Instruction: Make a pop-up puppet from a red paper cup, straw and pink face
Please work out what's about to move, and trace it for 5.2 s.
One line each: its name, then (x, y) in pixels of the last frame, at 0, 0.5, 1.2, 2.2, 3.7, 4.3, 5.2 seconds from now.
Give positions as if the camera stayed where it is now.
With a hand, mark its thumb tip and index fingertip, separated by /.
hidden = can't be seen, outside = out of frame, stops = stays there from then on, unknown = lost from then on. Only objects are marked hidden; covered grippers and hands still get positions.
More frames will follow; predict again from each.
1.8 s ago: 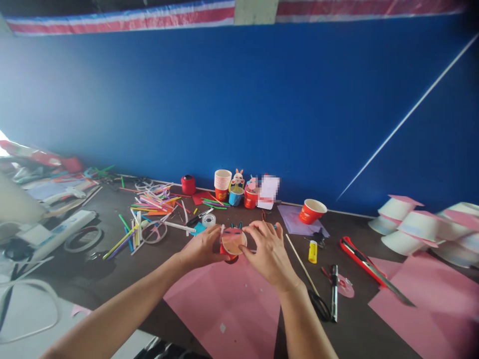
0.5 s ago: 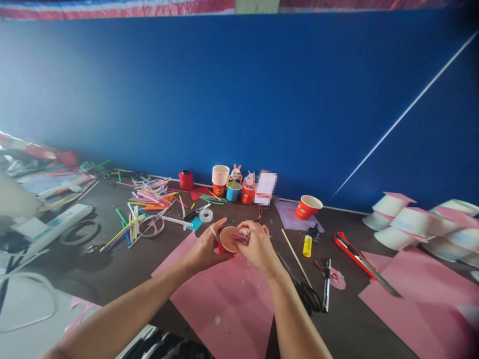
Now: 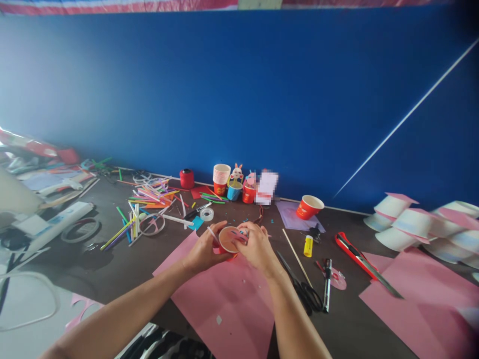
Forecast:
red paper cup puppet with pink face and straw: (229, 241) (230, 241) (226, 235) (221, 234) (221, 232) (225, 207) (230, 211)
pink paper sheet with round cutouts: (225, 302) (225, 302) (225, 302) (225, 302) (225, 302) (225, 302) (213, 288)
left hand: (232, 255)/(226, 224) (233, 254)/(229, 224) (228, 241)/(224, 214) (220, 235)/(220, 217) (219, 245)/(213, 211) (226, 218)/(221, 203) (191, 287)/(198, 252)
right hand: (238, 239)/(236, 235) (238, 238)/(237, 233) (252, 222)/(250, 219) (235, 233)/(232, 220) (229, 244)/(228, 224) (267, 222)/(268, 215) (260, 224)/(260, 219)

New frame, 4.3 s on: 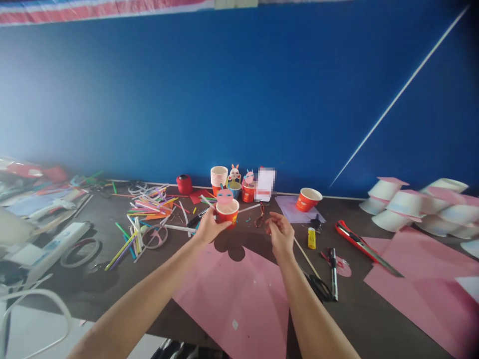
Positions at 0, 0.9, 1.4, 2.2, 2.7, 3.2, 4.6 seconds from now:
pink paper sheet with round cutouts: (237, 297) (226, 296) (222, 296) (219, 286) (220, 286) stops
left hand: (230, 222)/(223, 207) (204, 297)/(206, 260) (217, 296)/(211, 260) outside/(243, 305) (248, 316)/(245, 261) (212, 246)/(213, 237) (201, 236)/(206, 237)
right hand: (270, 221)/(270, 213) (264, 223)/(262, 218) (228, 271)/(221, 251) (253, 289)/(258, 258) (261, 281)/(259, 258) stops

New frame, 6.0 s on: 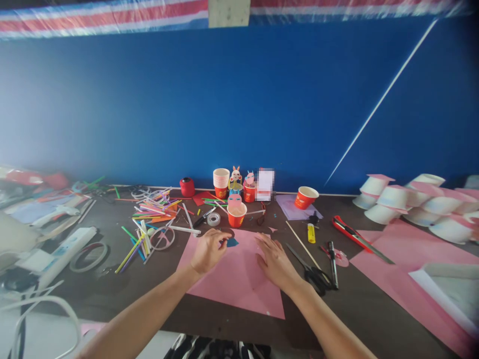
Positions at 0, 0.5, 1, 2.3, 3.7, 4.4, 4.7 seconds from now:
small blue paper piece: (232, 240) (240, 238) (240, 245) (240, 245) (238, 243) (239, 250) (239, 251)
left hand: (225, 241)/(232, 236) (238, 237)/(239, 237) (236, 242)/(239, 240) (238, 241)/(236, 236) (237, 240)/(237, 245) (238, 246)/(240, 248) (238, 247)/(240, 250)
right hand: (261, 254)/(253, 240) (243, 240)/(241, 240) (243, 244)/(240, 240) (247, 240)/(244, 236) (242, 245)/(243, 248) (241, 248)/(244, 253) (241, 248)/(244, 254)

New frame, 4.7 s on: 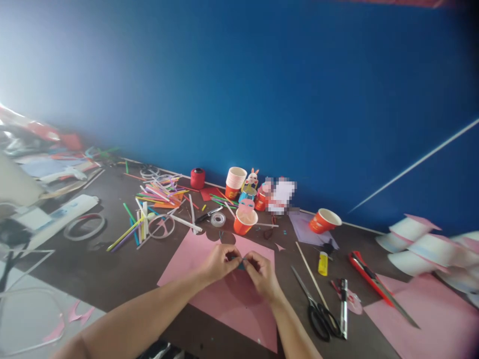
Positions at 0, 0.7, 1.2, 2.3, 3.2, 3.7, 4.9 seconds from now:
small blue paper piece: (242, 263) (243, 262) (243, 263) (245, 257) (245, 254) (245, 256) (245, 251)
left hand: (241, 258)/(242, 262) (241, 258)/(241, 260) (241, 259)/(241, 262) (241, 251)/(239, 256) (242, 255)/(240, 251) (241, 254)/(242, 257) (243, 250)/(240, 241)

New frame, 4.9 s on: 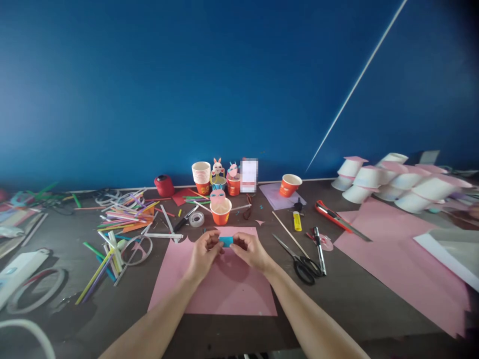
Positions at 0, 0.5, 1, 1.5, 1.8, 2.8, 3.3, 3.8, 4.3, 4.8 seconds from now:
small blue paper piece: (226, 241) (226, 243) (226, 242) (226, 242) (228, 243) (222, 238) (222, 237) (216, 232) (221, 238) (222, 240)
black-handled scissors: (302, 264) (302, 264) (302, 264) (302, 264) (302, 264) (300, 263) (299, 262) (250, 270) (239, 271) (239, 270)
left hand: (223, 242)/(220, 233) (227, 244)/(226, 249) (223, 240)/(224, 245) (223, 240)/(228, 241) (228, 246)/(228, 247) (218, 239)/(219, 240) (218, 238)/(219, 239) (212, 234)/(211, 238) (217, 238)/(216, 241) (218, 239)/(218, 242)
right hand: (231, 245)/(233, 248) (231, 245)/(234, 250) (232, 246)/(231, 239) (232, 248)/(230, 248) (231, 246)/(231, 248) (271, 231)/(268, 231) (307, 271)/(307, 271) (243, 273)/(248, 278) (232, 272)/(239, 277) (232, 270)/(239, 276)

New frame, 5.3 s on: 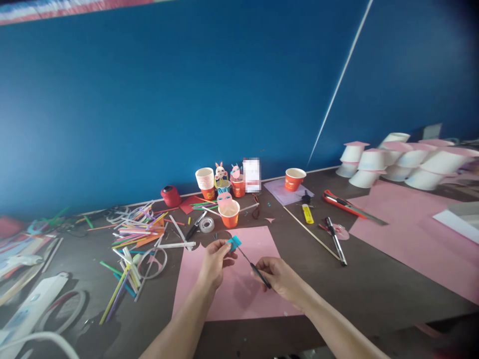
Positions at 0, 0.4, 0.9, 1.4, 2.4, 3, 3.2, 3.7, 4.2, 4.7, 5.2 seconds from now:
small blue paper piece: (234, 242) (235, 243) (236, 244) (233, 248) hidden (253, 240) (246, 240) (236, 241) stops
black-handled scissors: (257, 271) (257, 271) (258, 272) (258, 272) (283, 265) (287, 264) (291, 269) (271, 293) (277, 278) (280, 267) (291, 254)
small blue paper offcut: hidden hidden hidden (246, 247) (251, 247) (254, 242) (247, 241) (237, 242) stops
left hand: (232, 243)/(231, 245) (232, 243)/(232, 247) (234, 246)/(233, 247) (233, 247)/(232, 245) (247, 247)/(253, 242) (252, 239)/(251, 238) (243, 238)/(240, 240) (234, 239)/(232, 237) (230, 238)/(230, 241) (231, 239)/(229, 245) (234, 241)/(231, 245)
right hand: (250, 270)/(257, 277) (250, 270)/(258, 278) (252, 272)/(259, 278) (253, 271)/(260, 278) (281, 264)/(285, 271) (284, 264)/(289, 271) (289, 270)/(289, 278) (270, 294)/(271, 303) (271, 282)/(277, 288) (277, 274)/(286, 274) (296, 258)/(304, 259)

